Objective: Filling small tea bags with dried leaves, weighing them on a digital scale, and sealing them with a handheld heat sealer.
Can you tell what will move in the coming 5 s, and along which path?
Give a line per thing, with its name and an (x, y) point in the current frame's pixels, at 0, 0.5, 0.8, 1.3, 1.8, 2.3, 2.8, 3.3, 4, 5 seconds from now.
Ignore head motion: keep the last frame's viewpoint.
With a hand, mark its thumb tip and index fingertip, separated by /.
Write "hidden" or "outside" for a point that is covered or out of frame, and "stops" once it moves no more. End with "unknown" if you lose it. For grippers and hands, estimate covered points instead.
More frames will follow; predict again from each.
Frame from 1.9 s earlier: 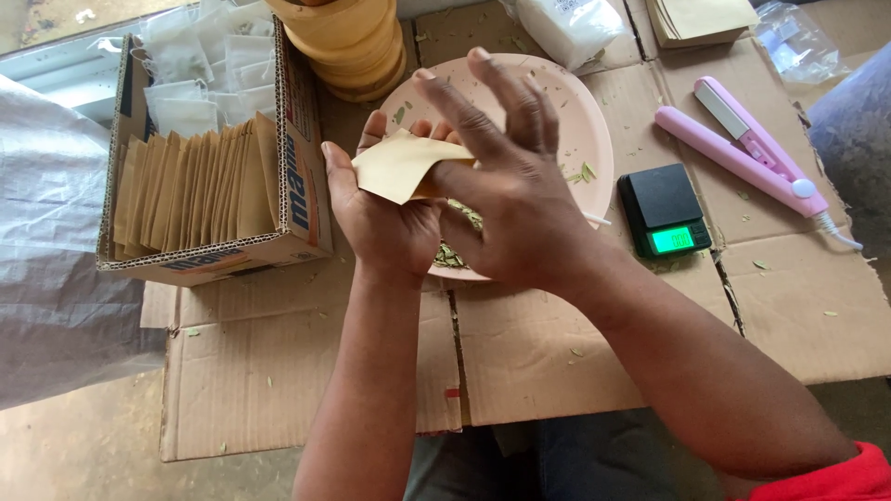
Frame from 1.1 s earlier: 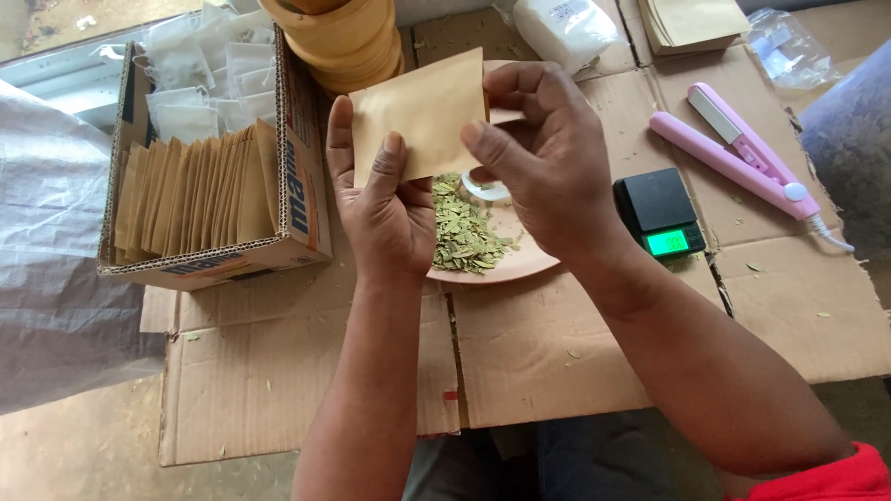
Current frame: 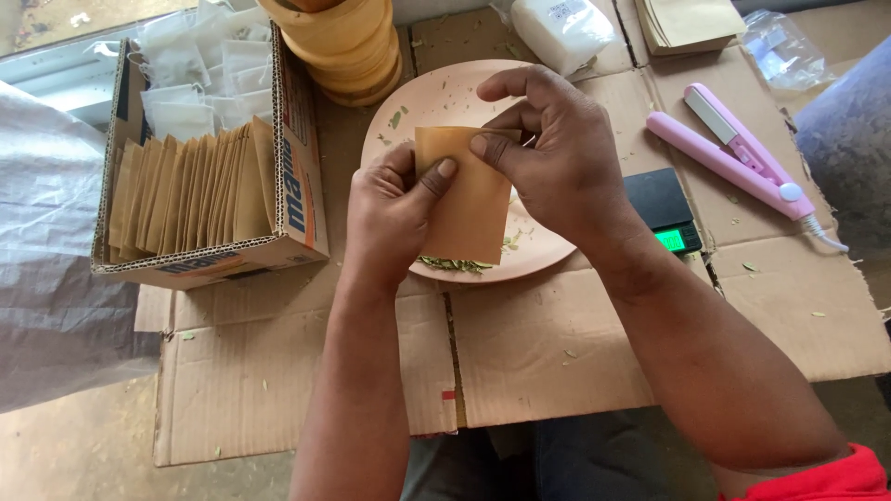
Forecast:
brown kraft paper pouch: (464, 195) (455, 182) (445, 178) (449, 173) (462, 176) (456, 170) (461, 173) (465, 180) stops
pink handheld heat sealer: (734, 156) (734, 156) (734, 156) (742, 152) (634, 126) (521, 150) (527, 152) stops
left hand: (454, 160)/(453, 163) (425, 144)/(429, 172) (416, 142)/(427, 161) (421, 139)/(424, 169) (436, 150)/(444, 170) (430, 152)/(442, 146) (436, 156)/(448, 141) (438, 157)/(449, 144) (438, 159)/(449, 141) (440, 157)/(453, 149)
right hand: (477, 140)/(485, 98) (491, 121)/(503, 83) (637, 84)/(653, 57) (723, 179)/(761, 117) (635, 174)/(631, 82) (532, 182)/(529, 113) (530, 182)/(531, 120) stops

